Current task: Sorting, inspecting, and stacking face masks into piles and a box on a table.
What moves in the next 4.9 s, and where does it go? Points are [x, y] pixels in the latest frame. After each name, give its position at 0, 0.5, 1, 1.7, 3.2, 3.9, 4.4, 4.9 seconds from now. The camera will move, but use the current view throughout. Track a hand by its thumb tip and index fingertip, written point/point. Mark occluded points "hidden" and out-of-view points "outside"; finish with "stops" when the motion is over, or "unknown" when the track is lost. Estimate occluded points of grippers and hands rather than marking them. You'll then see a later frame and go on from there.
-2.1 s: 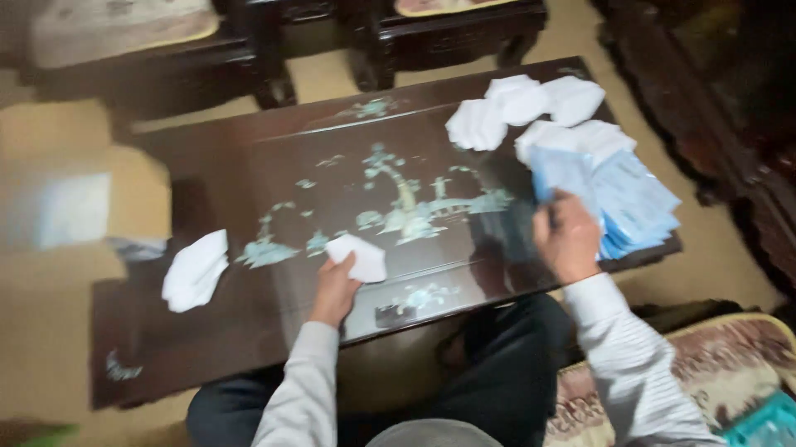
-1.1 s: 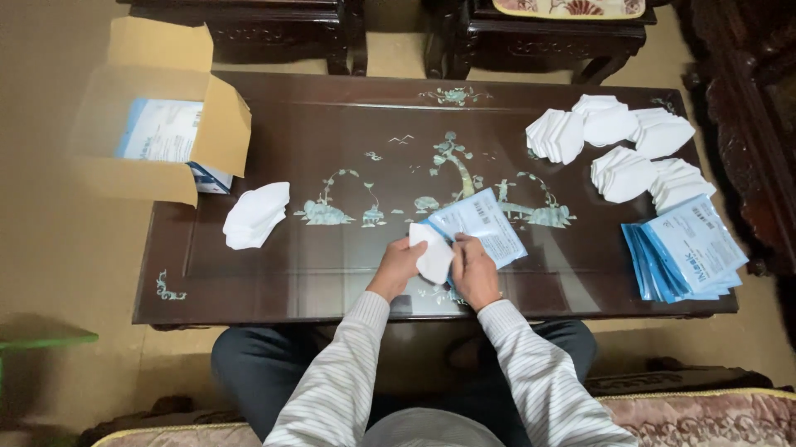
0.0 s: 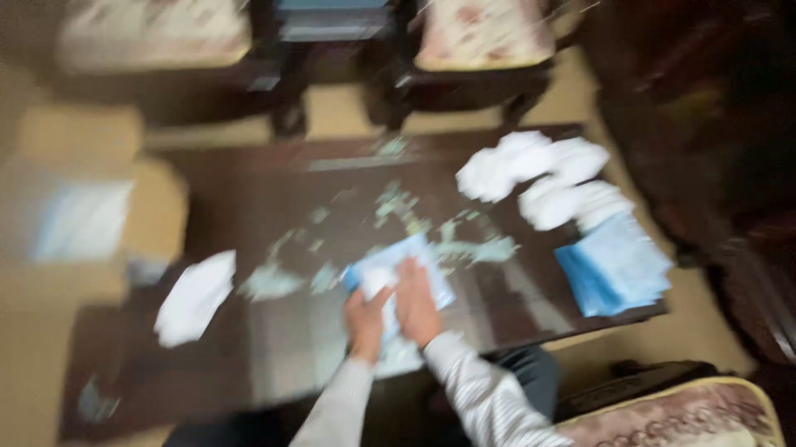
blue and clear plastic mask pouch: [398, 281] [405, 278] [391, 290] [471, 262] stops
white folded face mask: [194, 299] [194, 299] [194, 299] [194, 299] [202, 285] stops
right hand: [395, 290]/[399, 264] [385, 299]/[401, 271] [376, 308]/[376, 285] [456, 268]/[459, 249] stops

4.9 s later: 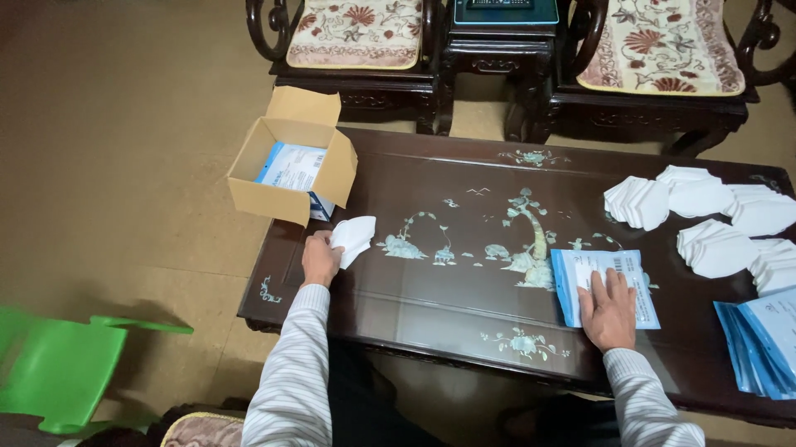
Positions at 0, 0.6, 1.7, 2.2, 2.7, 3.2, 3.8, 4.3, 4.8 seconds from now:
blue and clear plastic mask pouch: [603, 288] [604, 286] [604, 286] [604, 286] [605, 286] [533, 281] [518, 288] stops
white folded face mask: [352, 237] [364, 235] [469, 263] [471, 276] [473, 281] [490, 293] [490, 287] hidden hidden
left hand: [341, 249]/[328, 236] [361, 249]/[343, 232] [469, 279]/[468, 275] [473, 266]/[468, 268] [472, 270]/[468, 271] [493, 286]/[488, 288] [486, 276]/[477, 280] [501, 288]/[493, 294] [503, 286]/[494, 288]
right hand: [580, 287]/[594, 272] [580, 286]/[608, 269] [490, 273]/[482, 273] [494, 271]/[499, 269] [564, 289]/[581, 282] [522, 290]/[524, 290] [519, 286]/[529, 266] [515, 289]/[524, 265] [510, 291]/[518, 268]

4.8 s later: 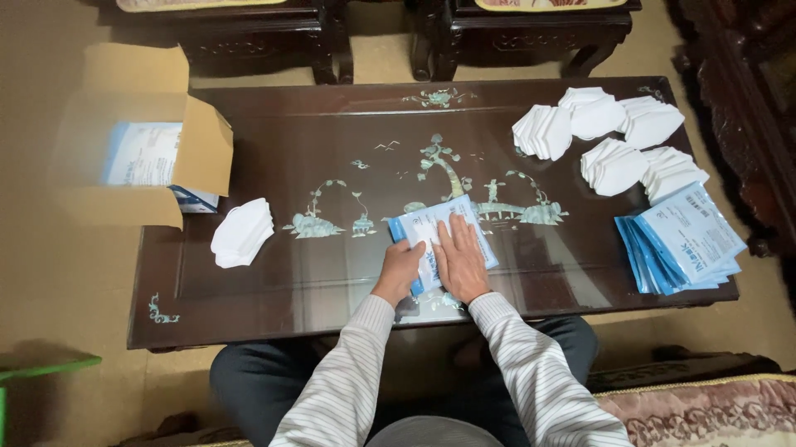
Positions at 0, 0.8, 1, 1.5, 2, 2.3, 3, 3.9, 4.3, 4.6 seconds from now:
blue and clear plastic mask pouch: [443, 241] [517, 226] [519, 225] [518, 226] [516, 224] [516, 226] [516, 226] [516, 227] [501, 226] [457, 232]
white folded face mask: [241, 232] [245, 229] [245, 230] [246, 229] [355, 231] [394, 228] [395, 238] [397, 242] [404, 248] [416, 251]
left hand: [427, 244]/[420, 247] [241, 236]/[227, 231] [235, 240]/[210, 229] [237, 240]/[224, 239] [338, 238]/[333, 237] [389, 233]/[387, 235] [391, 249]/[392, 243] [396, 239]/[393, 237] [399, 240]/[402, 242] [415, 248]/[411, 248]
right hand: [435, 248]/[439, 222] [500, 227]/[509, 206] [503, 226]/[513, 206] [503, 226]/[512, 207] [473, 224]/[477, 210] [402, 238]/[403, 239] [412, 239]/[405, 239] [478, 234]/[496, 219] [477, 235]/[482, 232] [440, 245]/[444, 243]

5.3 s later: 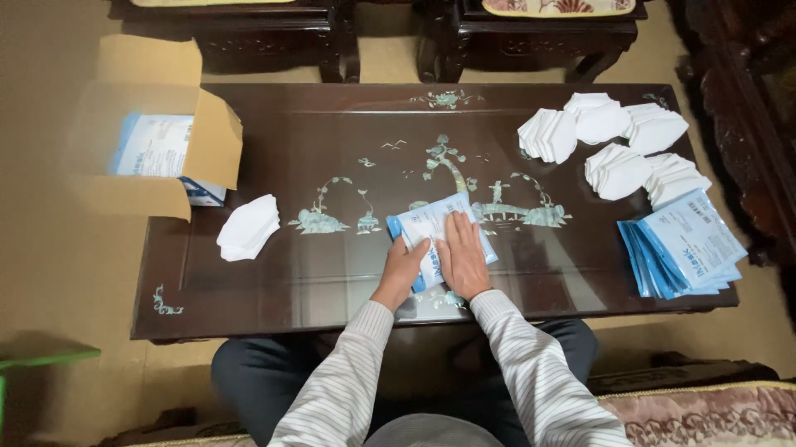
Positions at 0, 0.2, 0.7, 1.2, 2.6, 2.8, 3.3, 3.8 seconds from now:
blue and clear plastic mask pouch: [442, 240] [443, 236] [442, 236] [441, 238] [509, 223] stops
white folded face mask: [247, 227] [247, 227] [247, 227] [247, 227] [252, 219] [254, 220] [360, 225] [401, 227]
left hand: [438, 231]/[414, 233] [438, 236]/[423, 236] [432, 239]/[426, 238] [428, 238]/[419, 245] [246, 232]/[220, 218] [247, 231]/[232, 225] [346, 228]/[339, 235] [387, 231]/[388, 231]
right hand: [438, 242]/[448, 215] [439, 242]/[449, 214] [438, 243]/[446, 215] [433, 245]/[437, 219] [497, 223]/[507, 205] [497, 224]/[506, 204] [495, 225]/[507, 205] [465, 218]/[475, 204]

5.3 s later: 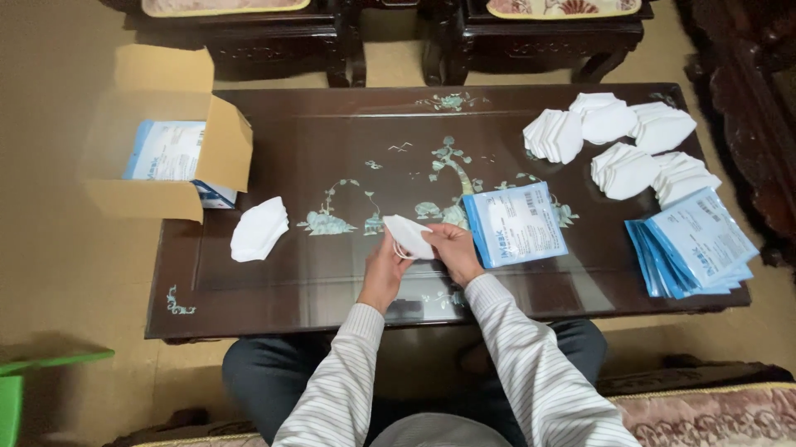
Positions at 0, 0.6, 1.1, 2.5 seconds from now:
blue and clear plastic mask pouch: [514, 225] [514, 222] [512, 225] [449, 241]
left hand: [382, 221]/[403, 224] [408, 238]/[403, 234] [408, 237]/[409, 237] [440, 241]/[432, 242]
right hand: [420, 232]/[425, 227] [482, 223]/[494, 211] [488, 231]/[493, 229] [446, 242]/[455, 215]

